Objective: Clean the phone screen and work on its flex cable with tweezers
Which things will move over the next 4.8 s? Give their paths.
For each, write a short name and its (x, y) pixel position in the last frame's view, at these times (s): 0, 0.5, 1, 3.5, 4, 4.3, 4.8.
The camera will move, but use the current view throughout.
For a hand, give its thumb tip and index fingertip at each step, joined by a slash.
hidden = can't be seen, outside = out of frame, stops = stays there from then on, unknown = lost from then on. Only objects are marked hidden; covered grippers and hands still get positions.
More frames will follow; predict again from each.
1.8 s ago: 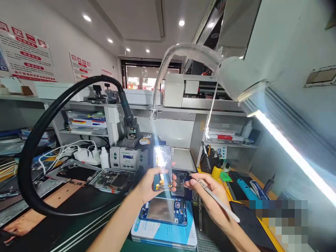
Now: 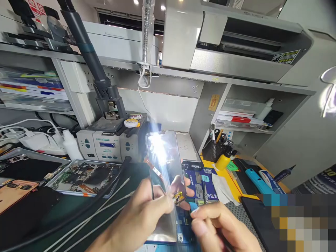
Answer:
phone screen with orange flex cable: (165, 168) (173, 178) (174, 179) hidden hidden hidden (178, 183)
left hand: (179, 199)/(185, 187) (185, 206)/(188, 195) (185, 208)/(181, 196) unknown

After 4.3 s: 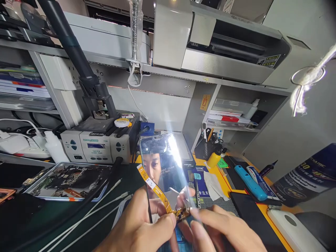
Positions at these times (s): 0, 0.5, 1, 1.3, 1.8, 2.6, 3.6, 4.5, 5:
silver metal tweezers: hidden (219, 208) (218, 211) (214, 205) (210, 204) (216, 203) (217, 199) (220, 202) (223, 200)

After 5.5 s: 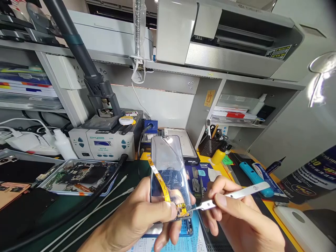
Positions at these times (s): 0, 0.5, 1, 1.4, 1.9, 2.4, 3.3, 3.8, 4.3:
phone screen with orange flex cable: (169, 175) (169, 175) (168, 175) (169, 175) (167, 172) (166, 169) (165, 173) (164, 170) (163, 167)
silver metal tweezers: (230, 197) (230, 195) (236, 197) (236, 197) (226, 195) (219, 199) (228, 212) (223, 207) (218, 202)
left hand: (182, 206)/(190, 208) (178, 211)/(187, 200) (179, 214)/(186, 203) (179, 216)/(185, 210) (176, 215)/(182, 209) (168, 219)/(179, 213) (161, 231)/(173, 203) unknown
right hand: (217, 193)/(214, 204) (216, 189)/(213, 197) (219, 191)/(216, 198) (221, 192)/(218, 200) (212, 195)/(202, 194) (212, 209)/(203, 196) (218, 228)/(222, 231) unknown

